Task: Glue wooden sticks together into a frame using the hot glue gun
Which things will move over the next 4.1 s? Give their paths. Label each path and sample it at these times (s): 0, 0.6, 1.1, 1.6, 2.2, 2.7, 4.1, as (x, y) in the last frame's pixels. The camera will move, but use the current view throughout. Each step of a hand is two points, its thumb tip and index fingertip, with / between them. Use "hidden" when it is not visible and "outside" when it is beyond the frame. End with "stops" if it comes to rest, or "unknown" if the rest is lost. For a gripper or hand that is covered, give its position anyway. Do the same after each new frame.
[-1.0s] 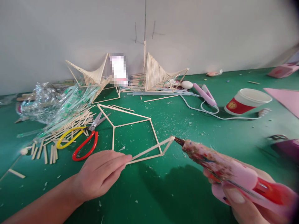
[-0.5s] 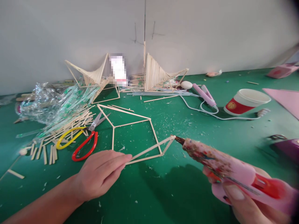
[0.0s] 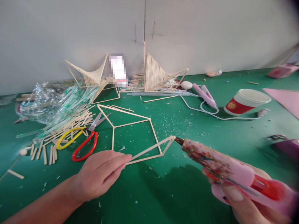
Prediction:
pink hot glue gun with crusted nozzle: (235, 173) (231, 172) (226, 169) (202, 153) (190, 152) stops
right hand: (220, 183)/(193, 149) (213, 180)/(192, 150) (212, 175)/(191, 145) (194, 156)/(191, 150) (179, 146)/(179, 140) (173, 145)/(169, 148) (173, 147)/(171, 151)

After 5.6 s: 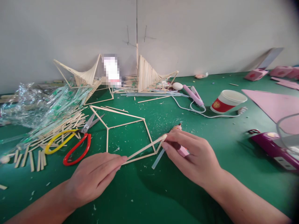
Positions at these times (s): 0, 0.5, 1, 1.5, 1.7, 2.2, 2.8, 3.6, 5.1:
long wooden stick: (140, 151) (139, 152) (140, 150) (139, 149) (139, 150) (136, 149) (140, 146) (140, 146) (126, 153)
left hand: (116, 167)/(126, 159) (115, 168)/(125, 157) (105, 153)/(111, 149) (116, 165)/(116, 167) (112, 159)/(116, 159) (106, 149)/(113, 148) (102, 154)/(112, 153) (101, 154)/(112, 154) (93, 148)/(103, 146)
right hand: (166, 143)/(163, 147) (166, 144)/(163, 147) (164, 143)/(161, 144) (163, 142)/(160, 145) (164, 142)/(160, 142) (103, 181)/(102, 188) (106, 168)/(107, 172) (105, 165)/(107, 169) (195, 113)/(183, 117)

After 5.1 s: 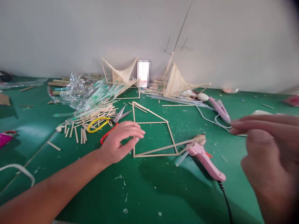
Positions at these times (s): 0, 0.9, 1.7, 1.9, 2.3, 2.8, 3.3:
long wooden stick: (166, 147) (177, 148) (175, 145) (173, 144) (176, 147) stops
left hand: (137, 137)/(145, 137) (172, 150)/(177, 146) (167, 149)/(174, 148) stops
right hand: (248, 128)/(233, 129) (195, 148)/(196, 149) (195, 148)/(193, 152) stops

